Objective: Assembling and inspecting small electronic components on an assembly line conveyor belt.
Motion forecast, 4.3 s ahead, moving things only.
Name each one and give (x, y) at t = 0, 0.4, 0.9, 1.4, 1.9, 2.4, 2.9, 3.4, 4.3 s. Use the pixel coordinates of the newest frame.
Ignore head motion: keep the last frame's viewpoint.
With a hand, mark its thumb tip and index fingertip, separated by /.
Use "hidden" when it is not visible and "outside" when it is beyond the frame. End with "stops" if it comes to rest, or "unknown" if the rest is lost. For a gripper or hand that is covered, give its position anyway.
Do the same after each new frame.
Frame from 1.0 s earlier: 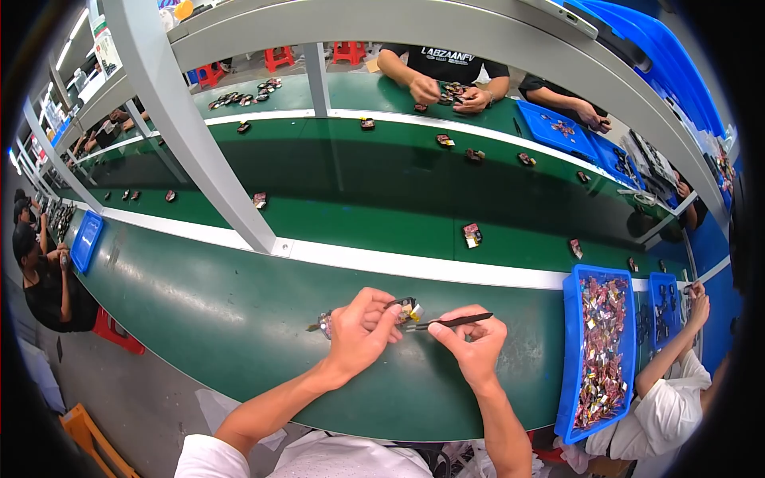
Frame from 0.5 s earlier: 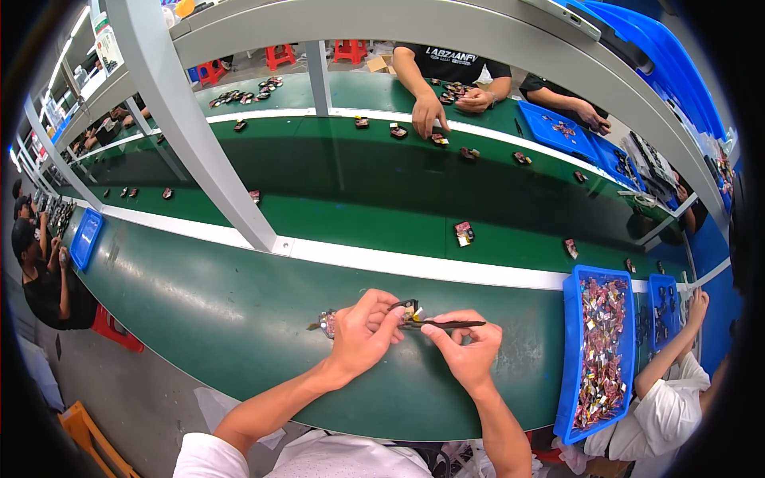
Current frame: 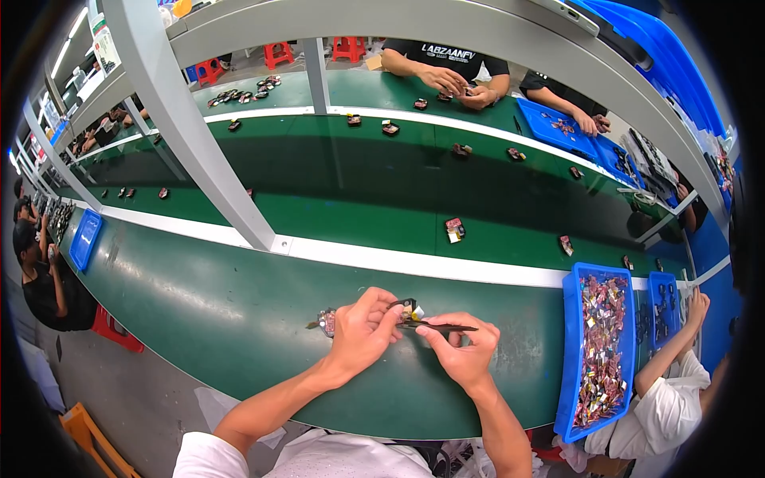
black tweezers: (442, 326) (436, 330) (450, 315) (453, 315) (458, 318) (459, 324) (459, 325) (459, 327) (446, 332)
small black electronic module with battery: (408, 313) (407, 314) (411, 314) (411, 311) (415, 315) (420, 314) (423, 317) (424, 319) (416, 312)
left hand: (399, 308)/(395, 303) (400, 310)/(396, 306) (401, 311)/(398, 303) (398, 309)/(397, 300) (402, 309)/(413, 298) (402, 308)/(412, 297) (405, 312)/(414, 301) (404, 320)/(415, 305) (402, 312)/(411, 300)

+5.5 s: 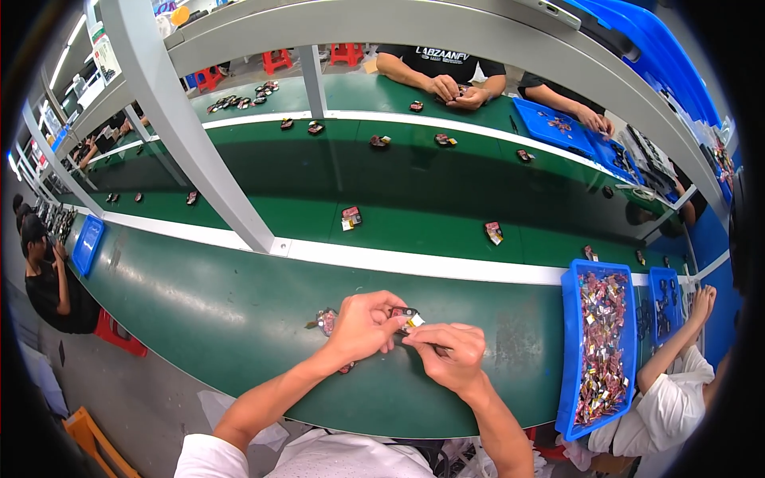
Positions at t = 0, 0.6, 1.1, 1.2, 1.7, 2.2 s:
black tweezers: (430, 344) (460, 312) (446, 316) stops
small black electronic module with battery: (406, 320) (412, 227) stops
small black electronic module with battery: (350, 219) (342, 222) (335, 225) (334, 230) (389, 306) (406, 312)
left hand: (403, 317)/(403, 313) (379, 203)/(370, 196) (335, 217)/(327, 215) (333, 221)/(326, 218) (380, 297)/(383, 293) (398, 308)/(397, 302)
right hand: (414, 335)/(413, 337) (442, 308)/(453, 303) (428, 315)/(439, 309) (428, 315)/(438, 310) (431, 321)/(440, 313) (425, 321)/(434, 316)

